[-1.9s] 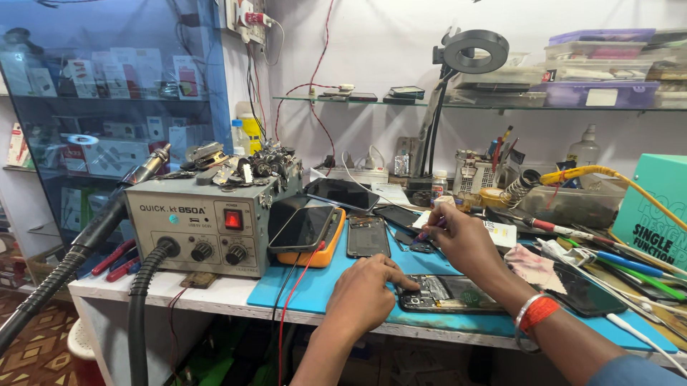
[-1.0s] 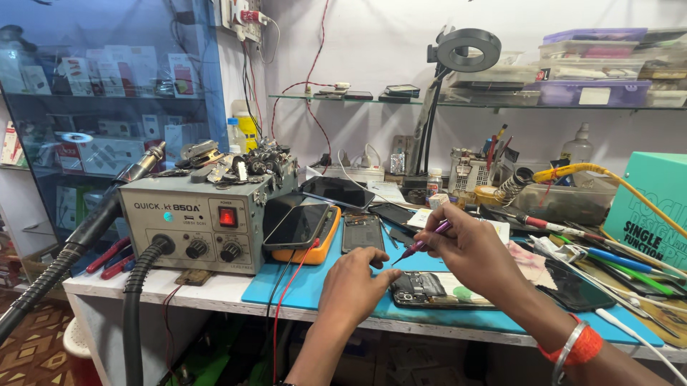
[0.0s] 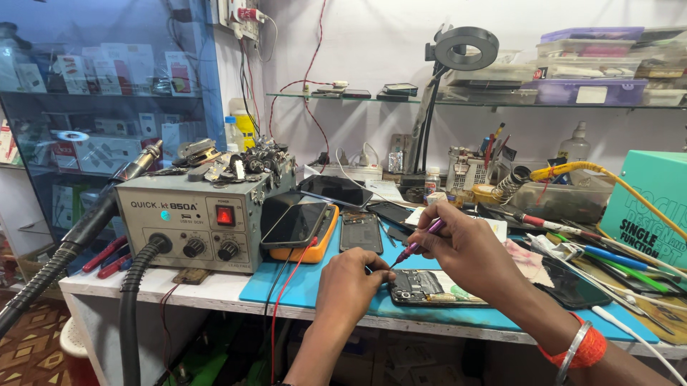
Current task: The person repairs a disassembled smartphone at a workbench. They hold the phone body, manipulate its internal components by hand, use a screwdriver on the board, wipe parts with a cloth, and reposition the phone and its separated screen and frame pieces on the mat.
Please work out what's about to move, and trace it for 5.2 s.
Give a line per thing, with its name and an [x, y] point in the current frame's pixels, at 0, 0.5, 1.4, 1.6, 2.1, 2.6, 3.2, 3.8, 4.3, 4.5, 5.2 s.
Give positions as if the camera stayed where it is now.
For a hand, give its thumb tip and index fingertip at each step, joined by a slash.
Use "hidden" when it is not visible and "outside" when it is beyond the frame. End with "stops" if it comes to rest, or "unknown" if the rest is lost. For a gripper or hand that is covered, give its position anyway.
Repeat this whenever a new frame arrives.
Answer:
purple precision screwdriver: [415, 244] [419, 245] [419, 244] [418, 244] [424, 238] [422, 245] [422, 244] [420, 245] [423, 243] [427, 242] [434, 246]
right hand: [417, 239]/[423, 233] [420, 237]/[424, 229] [420, 237]/[427, 231] [419, 237]/[426, 231] [426, 232]/[431, 220] [422, 238]/[428, 231] [422, 239]/[427, 230] [423, 237]/[428, 228] [423, 235]/[428, 224] [429, 235]/[430, 211] [438, 235]/[432, 214]

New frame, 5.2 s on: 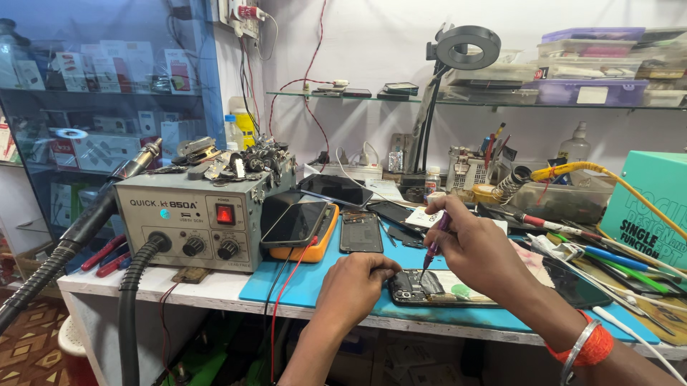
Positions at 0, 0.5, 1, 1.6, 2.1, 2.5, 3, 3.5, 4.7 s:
purple precision screwdriver: [434, 246] [426, 243] [426, 244] [426, 241] [423, 243] [407, 228] [404, 227] [402, 232] [415, 239]
left hand: [389, 272]/[397, 268] [392, 274]/[396, 270] [395, 277]/[395, 275] [374, 251]/[377, 250] [385, 268]/[375, 267] [391, 273]/[378, 269] [391, 271]/[379, 269] [391, 272]/[376, 269] [336, 294]/[336, 255]
right hand: [438, 235]/[432, 214] [413, 232]/[403, 202] [415, 230]/[422, 210] [417, 238]/[416, 210] [416, 248]/[420, 218] [406, 224]/[409, 199] [406, 224]/[406, 202] [400, 229]/[401, 204] [410, 236]/[412, 213]

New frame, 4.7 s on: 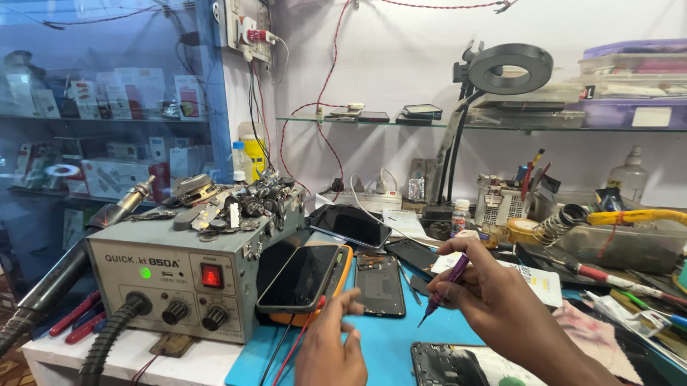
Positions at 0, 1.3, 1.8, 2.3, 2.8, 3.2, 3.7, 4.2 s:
purple precision screwdriver: [444, 287] [408, 318] [440, 319] [443, 327] stops
left hand: [351, 344]/[351, 296] [372, 384]/[371, 373] outside/[423, 374] outside/[422, 373] outside/[420, 379] outside/[420, 375] outside/[425, 373] [409, 381]/[420, 349]
right hand: [438, 285]/[439, 256] [406, 320]/[404, 289] [437, 326]/[430, 289] [443, 331]/[427, 292] [443, 329]/[433, 291] [445, 333]/[434, 291] [440, 336]/[431, 294] [433, 328]/[440, 299]

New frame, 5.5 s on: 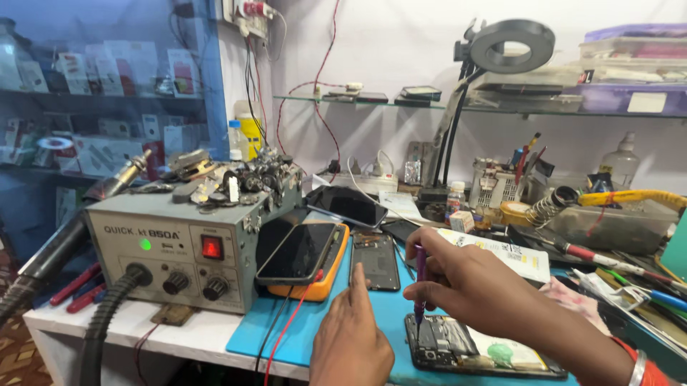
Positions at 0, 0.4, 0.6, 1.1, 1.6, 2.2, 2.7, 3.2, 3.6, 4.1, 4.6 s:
purple precision screwdriver: [420, 291] [394, 252] [402, 254] [412, 263] [422, 275] [418, 279] [418, 280] [418, 281] [440, 266] [472, 266] [452, 281]
left hand: [369, 328]/[351, 260] [373, 328]/[351, 261] [369, 328]/[353, 264] [391, 319]/[374, 288] [379, 322]/[387, 313] [394, 327]/[383, 317] [395, 327]/[387, 316] [390, 325]/[387, 318] [438, 363]/[377, 268] [436, 373]/[392, 267] [436, 377]/[395, 272]
right hand: [416, 289]/[422, 258] [393, 250]/[399, 235] [399, 250]/[408, 235] [411, 254]/[417, 233] [416, 270]/[422, 246] [412, 272]/[416, 247] [410, 274]/[417, 248] [410, 276]/[416, 250] [435, 259]/[436, 229] [477, 267]/[483, 235] [455, 281]/[453, 245]

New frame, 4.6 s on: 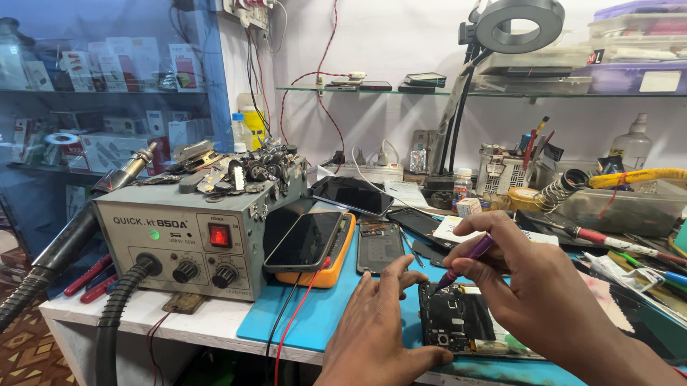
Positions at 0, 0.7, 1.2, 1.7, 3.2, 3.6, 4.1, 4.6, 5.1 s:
purple precision screwdriver: [460, 267] [432, 267] [428, 259] [421, 261] [418, 254] [418, 255] [421, 254] [453, 238] [487, 244]
left hand: [446, 362]/[403, 260] [446, 360]/[401, 277] [366, 294]/[375, 265] [365, 283]/[373, 261] [402, 298]/[388, 296] [402, 299]/[390, 294] [400, 294]/[394, 285] [443, 320]/[396, 250] [453, 347]/[412, 256]
right hand: [464, 267]/[461, 231] [419, 259]/[419, 235] [418, 256]/[429, 230] [414, 256]/[410, 228] [416, 249]/[419, 226] [417, 248]/[419, 223] [419, 248]/[420, 222] [450, 230]/[452, 203] [488, 239]/[490, 208]

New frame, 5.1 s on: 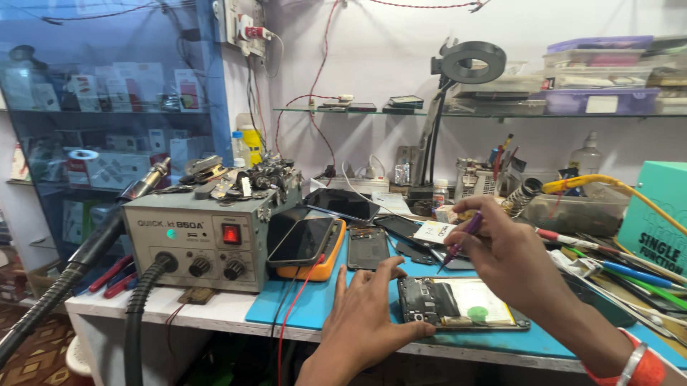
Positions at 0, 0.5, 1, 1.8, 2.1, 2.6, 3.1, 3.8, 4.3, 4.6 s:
purple precision screwdriver: [459, 243] [445, 247] [442, 250] [433, 256] [432, 254] [430, 255] [395, 259] [407, 253] [405, 260] [407, 259]
left hand: [432, 335]/[395, 258] [431, 340]/[401, 263] [432, 339]/[404, 263] [433, 340]/[398, 278] [418, 307]/[390, 261] [354, 287]/[364, 258] [355, 288]/[366, 265] [386, 290]/[379, 290] [396, 305]/[381, 296] [396, 302]/[386, 295]
right hand: [460, 239]/[461, 212] [446, 243]/[443, 217] [440, 244]/[432, 214] [419, 242]/[424, 222] [420, 242]/[418, 222] [421, 252]/[423, 225] [394, 254]/[394, 226] [406, 248]/[408, 221] [401, 255]/[400, 226] [406, 258]/[402, 225]

